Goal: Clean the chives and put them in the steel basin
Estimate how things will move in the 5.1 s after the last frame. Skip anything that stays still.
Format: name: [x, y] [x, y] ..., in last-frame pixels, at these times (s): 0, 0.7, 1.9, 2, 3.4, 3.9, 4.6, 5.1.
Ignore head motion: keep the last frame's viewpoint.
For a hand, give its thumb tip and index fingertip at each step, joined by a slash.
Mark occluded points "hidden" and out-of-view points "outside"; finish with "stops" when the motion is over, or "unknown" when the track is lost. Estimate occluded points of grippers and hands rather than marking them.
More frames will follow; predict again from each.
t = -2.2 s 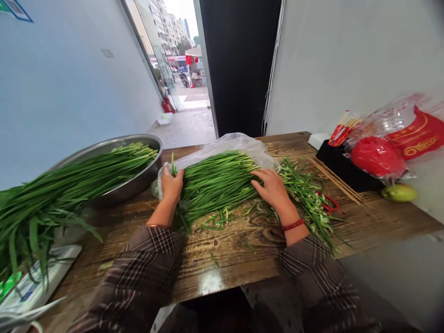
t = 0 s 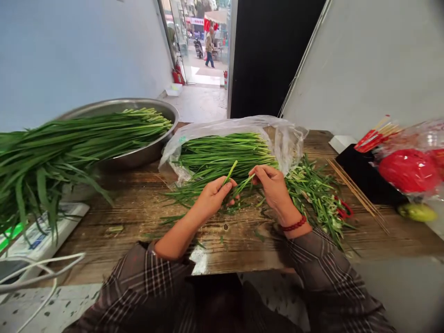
left hand: [234, 184]/[236, 188] [226, 183]/[225, 191] [226, 188]/[227, 186] [225, 188]/[227, 186] [228, 184]/[232, 183] [225, 182]/[225, 188] [227, 188]/[226, 191] [230, 187]/[228, 196]
right hand: [253, 168]/[250, 175] [266, 166]/[262, 164] [259, 166]/[257, 176] [252, 171]/[252, 175] [250, 173]/[246, 172] [249, 177]/[249, 178] [271, 159]/[267, 164] [242, 181]/[241, 173]

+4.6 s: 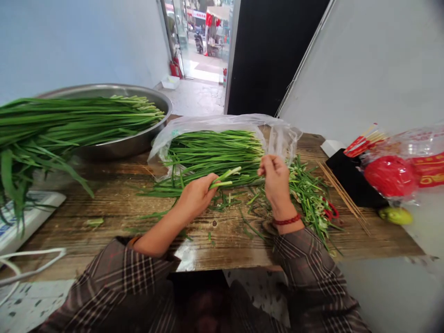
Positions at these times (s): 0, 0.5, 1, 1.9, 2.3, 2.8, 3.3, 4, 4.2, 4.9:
small bunch of green chives: [210, 184] [208, 185] [211, 186] [196, 175] [210, 188] [211, 186] [210, 186] [203, 181] [196, 177] [197, 180]
left hand: [218, 184]/[217, 188] [222, 183]/[219, 193] [222, 183]/[215, 192] [206, 171]/[210, 173] [224, 184]/[221, 193] [225, 185]/[220, 194] [222, 184]/[219, 193] [215, 180]/[213, 182] [204, 176]/[206, 171] [212, 173]/[216, 175]
right hand: [263, 157]/[260, 162] [234, 177]/[234, 169] [255, 162]/[252, 168] [259, 166]/[257, 172] [238, 174]/[237, 179] [232, 180]/[233, 164] [245, 173]/[241, 165] [271, 157]/[266, 159] [271, 158]/[267, 158] [254, 171]/[255, 170]

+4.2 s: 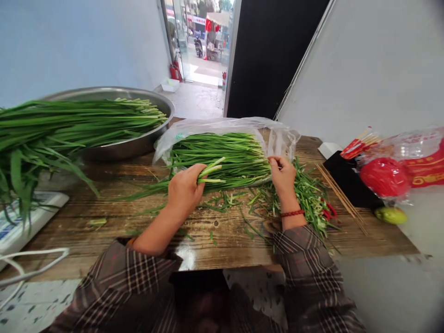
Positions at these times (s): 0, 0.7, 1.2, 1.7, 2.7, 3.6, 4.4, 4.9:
small bunch of green chives: [198, 178] [200, 180] [214, 186] [212, 186] [211, 184] [210, 183] [197, 173] [202, 179]
left hand: [206, 176]/[208, 171] [215, 173]/[218, 175] [230, 184]/[231, 186] [226, 183]/[221, 190] [222, 182]/[218, 185] [218, 183]/[216, 185] [209, 171]/[206, 171] [211, 177]/[213, 173]
right hand: [271, 160]/[267, 159] [255, 172]/[255, 170] [242, 173]/[242, 171] [235, 179]/[237, 165] [249, 174]/[247, 177] [243, 175]/[241, 171] [264, 164]/[260, 167] [256, 180]/[256, 180]

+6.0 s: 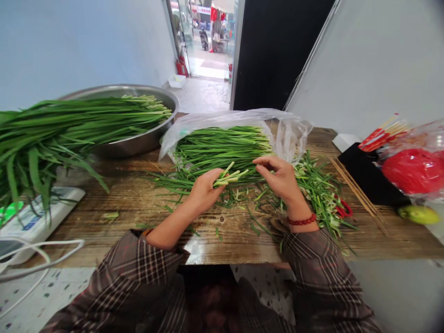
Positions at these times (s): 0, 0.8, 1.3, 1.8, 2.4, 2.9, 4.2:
small bunch of green chives: [216, 181] [211, 177] [210, 176] [218, 184] [214, 178] [207, 174] [187, 177]
left hand: [228, 181]/[228, 182] [221, 175]/[222, 175] [224, 173]/[224, 175] [227, 183]/[230, 181] [226, 176]/[220, 184] [221, 170]/[221, 174] [205, 169]/[204, 161]
right hand: [256, 168]/[252, 166] [269, 161]/[267, 168] [258, 179]/[257, 179] [242, 178]/[237, 181] [251, 168]/[247, 167] [247, 181]/[245, 172] [274, 156]/[266, 153]

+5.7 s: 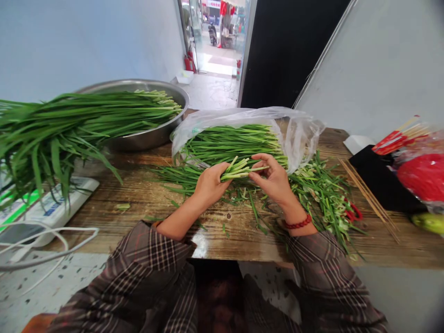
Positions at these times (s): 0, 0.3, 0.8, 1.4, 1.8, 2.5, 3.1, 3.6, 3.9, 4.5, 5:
small bunch of green chives: [223, 174] [218, 172] [221, 176] [217, 173] [221, 175] [216, 169] [221, 175] [217, 171] [219, 173] [216, 171] [224, 179]
left hand: [232, 176]/[232, 175] [226, 172]/[227, 173] [228, 176]/[231, 176] [225, 173]/[228, 169] [229, 174]/[232, 168] [228, 167]/[227, 168] [230, 176]/[228, 180] [226, 170]/[224, 175] [225, 174]/[226, 177] [224, 171]/[222, 175] [230, 180]/[236, 176]
right hand: [251, 174]/[252, 160] [278, 161]/[276, 159] [252, 173]/[250, 173] [279, 154]/[272, 165] [259, 166]/[255, 167] [250, 184]/[251, 185] [262, 164]/[259, 167] [262, 172]/[262, 160] [256, 170]/[255, 171] [264, 171]/[266, 162] [256, 170]/[253, 173]

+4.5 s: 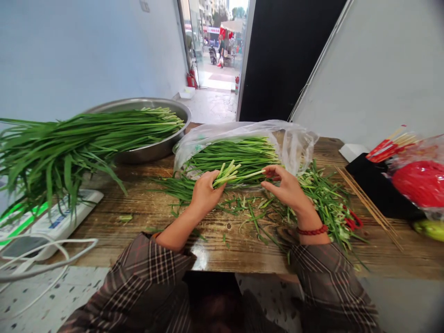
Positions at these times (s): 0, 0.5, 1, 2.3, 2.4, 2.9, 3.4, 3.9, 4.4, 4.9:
small bunch of green chives: [216, 181] [224, 188] [220, 182] [218, 182] [218, 183] [220, 184] [219, 182] [218, 184] [220, 181] [219, 181]
left hand: [224, 180]/[223, 185] [230, 189]/[236, 185] [226, 182]/[228, 181] [231, 180]/[234, 178] [231, 179]/[234, 178] [229, 184]/[229, 187] [229, 181]/[228, 185] [228, 184]/[228, 188] [231, 182]/[230, 185] [230, 180]/[230, 184]
right hand: [263, 180]/[264, 172] [255, 179]/[252, 183] [270, 178]/[266, 177] [257, 180]/[256, 182] [255, 182]/[254, 184] [267, 170]/[263, 175] [264, 174]/[260, 175] [249, 183]/[246, 183] [252, 176]/[252, 175] [260, 172]/[257, 173]

